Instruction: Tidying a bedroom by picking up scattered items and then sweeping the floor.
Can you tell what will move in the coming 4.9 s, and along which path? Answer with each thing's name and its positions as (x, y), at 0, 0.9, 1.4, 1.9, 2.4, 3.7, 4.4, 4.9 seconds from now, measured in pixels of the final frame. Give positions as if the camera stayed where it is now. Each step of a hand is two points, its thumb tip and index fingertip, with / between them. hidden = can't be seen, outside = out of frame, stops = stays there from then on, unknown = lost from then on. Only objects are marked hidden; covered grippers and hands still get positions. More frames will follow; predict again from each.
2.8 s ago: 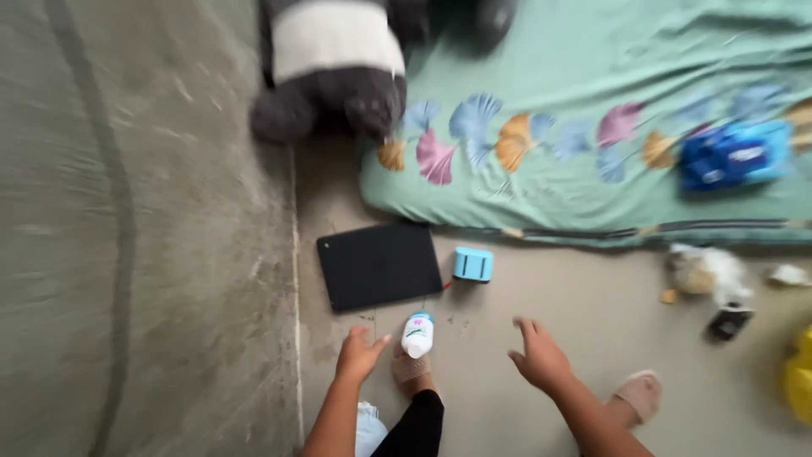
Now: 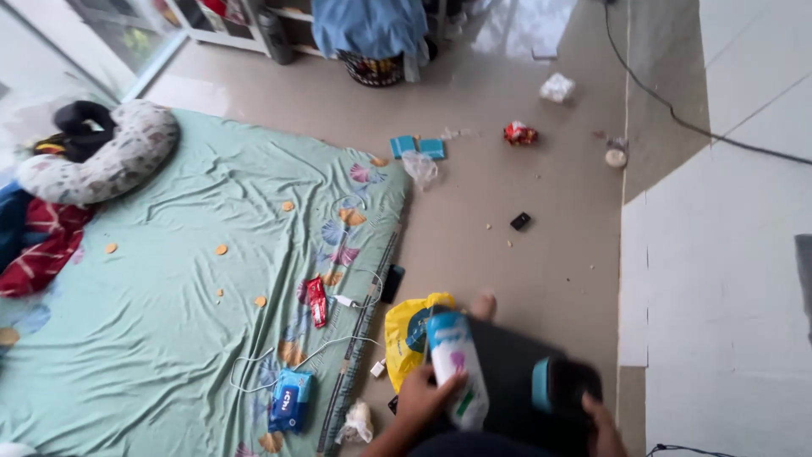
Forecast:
black tablet: (507, 381) (471, 31) outside outside (359, 8) (361, 17) stops
white bottle with blue label: (455, 368) (435, 36) outside outside outside (353, 3) stops
blue and black cube speaker: (565, 387) (511, 37) outside outside (372, 14) stops
left hand: (460, 376)/(449, 381) (444, 34)/(436, 52) outside outside outside/(354, 2) (348, 6)/(332, 4) outside/(398, 4) (448, 62)/(442, 76)
right hand: (586, 402)/(562, 396) (526, 48)/(515, 59) outside (404, 1)/(403, 15) (376, 18)/(385, 23) (385, 8)/(390, 8) outside (430, 28)/(427, 32)

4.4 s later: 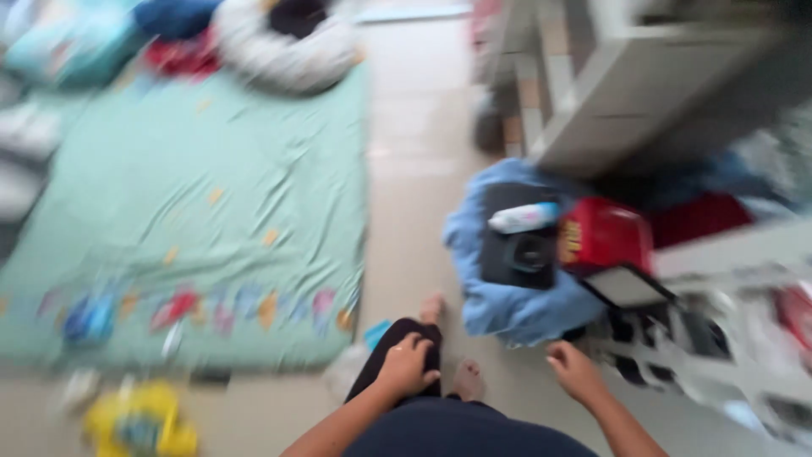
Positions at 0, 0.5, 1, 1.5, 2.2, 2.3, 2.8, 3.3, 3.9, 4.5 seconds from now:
flat teal box: (378, 335) (378, 335) (378, 335) (377, 339) (379, 381) (382, 384) (305, 436) outside outside outside
flat teal box: (389, 381) (389, 381) (389, 381) (389, 381) (383, 407) (387, 407) (317, 444) outside outside outside
left hand: (437, 373)/(430, 341) outside/(335, 445) (282, 454)/(276, 453) (270, 445)/(263, 444) outside outside outside outside outside outside
right hand: (546, 359)/(548, 350) (453, 389)/(457, 381) (375, 377)/(374, 363) (387, 344)/(376, 321) (386, 403)/(383, 385) (390, 405)/(388, 388) (315, 441)/(316, 427) outside outside (94, 435)/(86, 420)

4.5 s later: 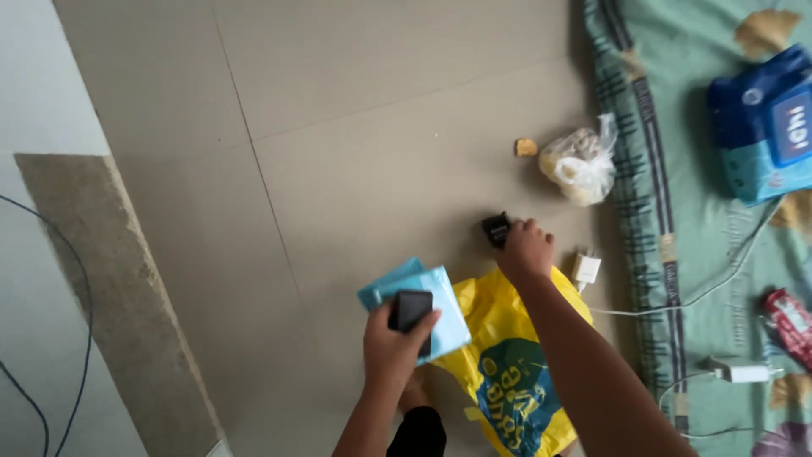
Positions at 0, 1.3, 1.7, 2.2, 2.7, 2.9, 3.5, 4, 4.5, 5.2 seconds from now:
flat teal box: (391, 289) (505, 324) (470, 285) (461, 274) (453, 264) (455, 267) (506, 311) (533, 372) outside hidden
flat teal box: (425, 314) (518, 342) (496, 304) (488, 290) (487, 275) (489, 279) (542, 336) (580, 408) outside hidden
small black device: (411, 315) (472, 340) (475, 303) (471, 299) (462, 290) (453, 293) (490, 338) (513, 404) outside hidden
small black device: (497, 230) (524, 346) (549, 231) (499, 278) (490, 301) (486, 306) (528, 363) (555, 436) outside hidden
square white charger with cable: (585, 268) (585, 268) (585, 268) (585, 268) (585, 268) (585, 268) (647, 298) (668, 375) outside outside
long white charger with cable: (745, 372) (745, 372) (745, 372) (745, 372) (745, 372) (745, 372) (733, 378) (728, 379) outside outside
left hand: (439, 314)/(410, 303) (493, 340)/(490, 334) (500, 314)/(481, 304) (479, 287)/(465, 267) (493, 301)/(459, 267) (489, 304)/(452, 271) (529, 366)/(490, 312) (558, 435)/(513, 363) outside unknown
right hand: (497, 246)/(518, 212) (535, 287)/(528, 281) (545, 259)/(559, 249) (503, 269)/(506, 249) (561, 302)/(581, 269) (620, 312)/(632, 294) (665, 356)/(684, 370) (692, 404)/(690, 409) outside outside

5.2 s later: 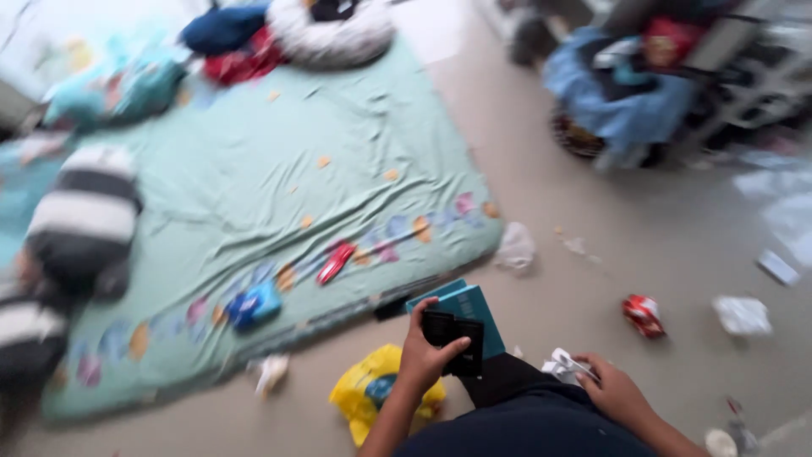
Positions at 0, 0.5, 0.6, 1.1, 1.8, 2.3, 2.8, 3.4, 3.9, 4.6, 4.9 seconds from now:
flat teal box: (438, 305) (710, 272) (748, 250) outside outside outside hidden hidden hidden hidden hidden
flat teal box: (469, 321) (722, 287) (763, 263) outside outside outside hidden hidden hidden hidden hidden
small black device: (438, 329) (712, 253) (766, 228) outside outside outside hidden hidden hidden hidden hidden
small black device: (466, 347) (729, 290) (781, 265) outside outside outside hidden hidden hidden hidden hidden
square white charger with cable: (556, 368) (681, 304) (708, 290) outside outside outside outside outside outside outside outside
long white charger with cable: (566, 362) hidden hidden hidden hidden hidden hidden hidden outside outside outside
left hand: (468, 342)/(437, 300) (738, 282)/(721, 235) (793, 259)/(768, 214) outside outside outside outside outside outside outside outside
right hand: (579, 374)/(579, 361) (742, 292)/(693, 290) (760, 286)/(711, 288) outside outside outside outside outside outside outside outside

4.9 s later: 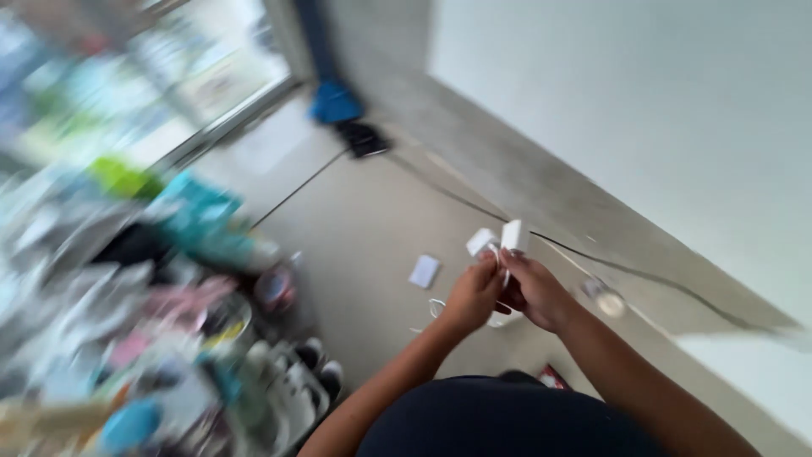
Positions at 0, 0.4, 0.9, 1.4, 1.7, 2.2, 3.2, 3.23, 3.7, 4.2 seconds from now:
square white charger with cable: (481, 242) (711, 357) outside outside outside outside outside outside outside hidden
long white charger with cable: (511, 235) (758, 373) outside outside outside outside outside outside outside hidden
left hand: (499, 267)/(507, 275) (726, 397)/(716, 405) outside outside outside unknown
right hand: (512, 250)/(489, 259) (744, 369)/(693, 361) outside outside outside outside outside unknown

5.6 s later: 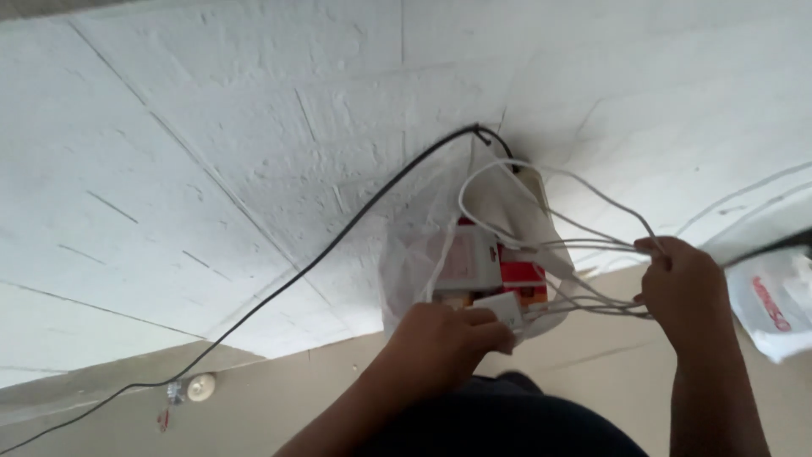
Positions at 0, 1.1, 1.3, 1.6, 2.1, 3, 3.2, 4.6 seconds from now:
small cream bottle: (200, 387) (200, 387) (200, 387) (200, 387) (200, 387) (200, 387) (200, 387) outside
left hand: (491, 344)/(503, 343) (479, 227)/(484, 224) (470, 154)/(475, 148) (457, 162)/(453, 154) (433, 331)/(429, 300) outside outside outside
right hand: (655, 258)/(636, 248) (515, 226)/(492, 229) (492, 163)/(490, 177) (484, 163)/(481, 169) (500, 262)/(499, 232) outside outside/(162, 453) outside

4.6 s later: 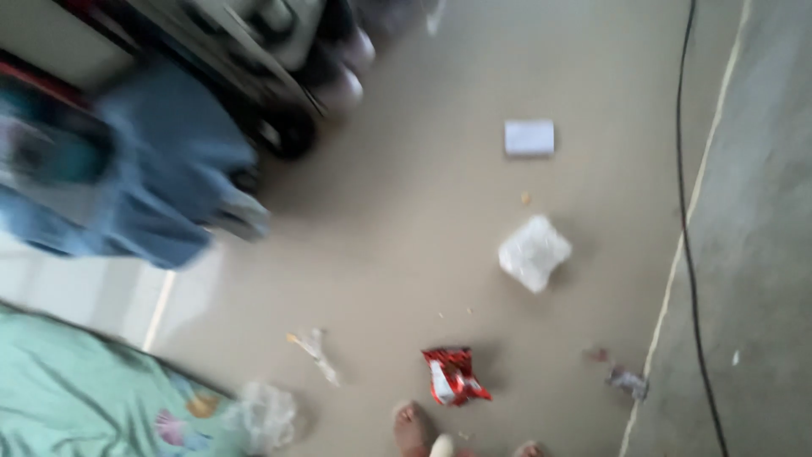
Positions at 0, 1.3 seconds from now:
small cream bottle: (443, 447) outside
left hand: (422, 403)/(421, 398) outside
right hand: (472, 437)/(469, 433) outside

